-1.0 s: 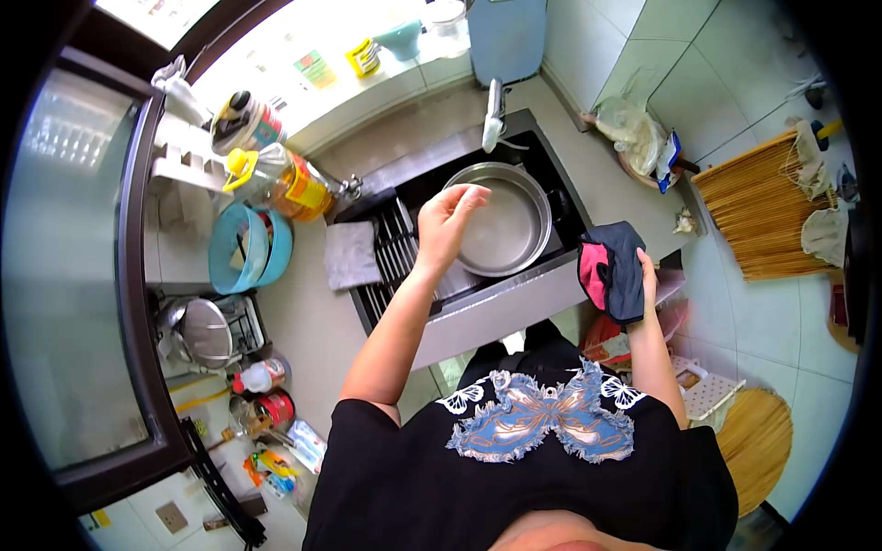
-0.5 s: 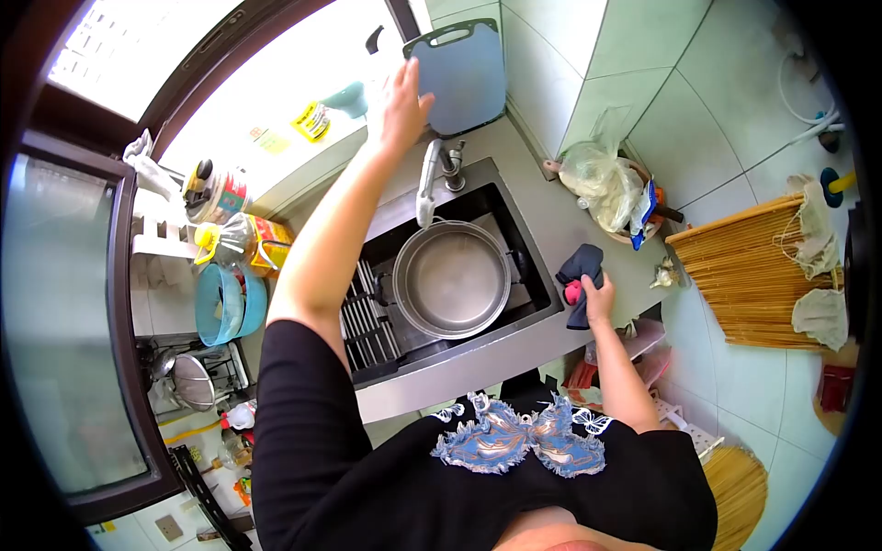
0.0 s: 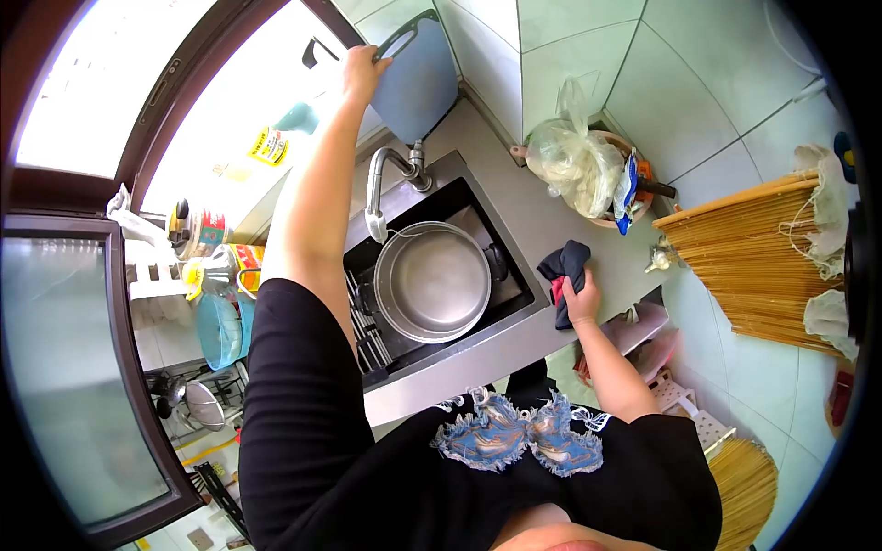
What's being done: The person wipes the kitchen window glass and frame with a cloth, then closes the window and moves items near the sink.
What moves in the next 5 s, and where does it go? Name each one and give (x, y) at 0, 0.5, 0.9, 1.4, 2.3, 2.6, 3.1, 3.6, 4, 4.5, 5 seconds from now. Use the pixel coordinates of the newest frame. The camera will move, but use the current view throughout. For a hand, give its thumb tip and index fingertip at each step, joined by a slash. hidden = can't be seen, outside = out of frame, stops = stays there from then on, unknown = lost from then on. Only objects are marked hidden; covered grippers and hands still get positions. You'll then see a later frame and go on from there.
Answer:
blue cutting board: (415, 80) (405, 70) (437, 84) (469, 77) (484, 85) stops
dark gray and pink cloth: (562, 274) (560, 277) (559, 274) (559, 272) (559, 271) (557, 272) (557, 272) (558, 270) (557, 270) (556, 266) (524, 239)
white lidded plastic container: (336, 97) (336, 97) (336, 97) (336, 97) (336, 97) (341, 95) (374, 75) (492, 164) (522, 179) (518, 181) (514, 183)
left hand: (393, 59)/(376, 62) (379, 30)/(364, 31) (392, 46)/(379, 49) (515, 59)/(478, 54) (348, 83)/(297, 69) (349, 75)/(305, 70) (380, 73)/(335, 36) (501, 178)/(480, 116) (527, 204)/(510, 142) (529, 219)/(524, 158) (321, 92)/(295, 83)
right hand: (566, 277)/(579, 265) (560, 283)/(576, 264) (559, 283)/(574, 264) (557, 284)/(574, 264) (556, 284)/(574, 264) (556, 285)/(574, 265) (556, 284)/(573, 265) (556, 284)/(572, 265) (555, 283)/(571, 264) (554, 272)/(571, 256) (524, 256)/(537, 233)

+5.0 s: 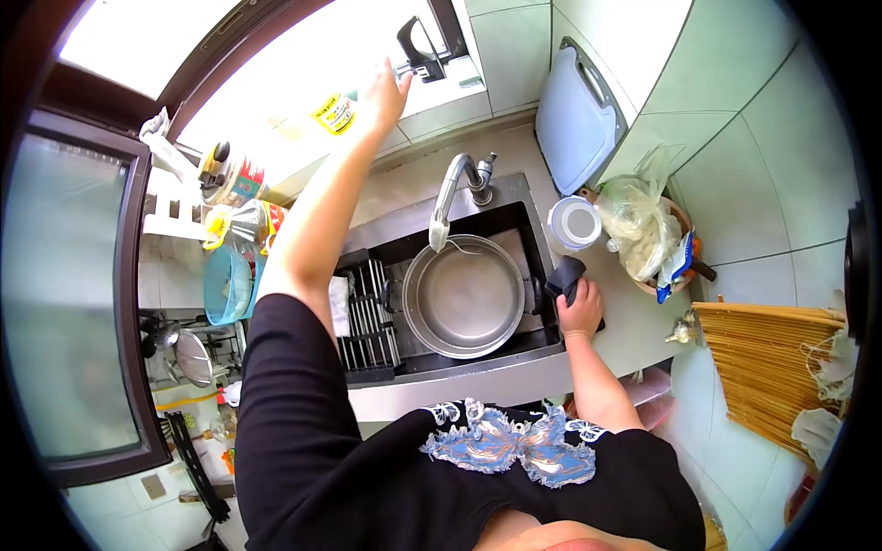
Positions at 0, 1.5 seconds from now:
black knife sharpener with handle: (420, 52) (537, 161)
left hand: (413, 75)/(387, 56) (522, 155)/(530, 135)

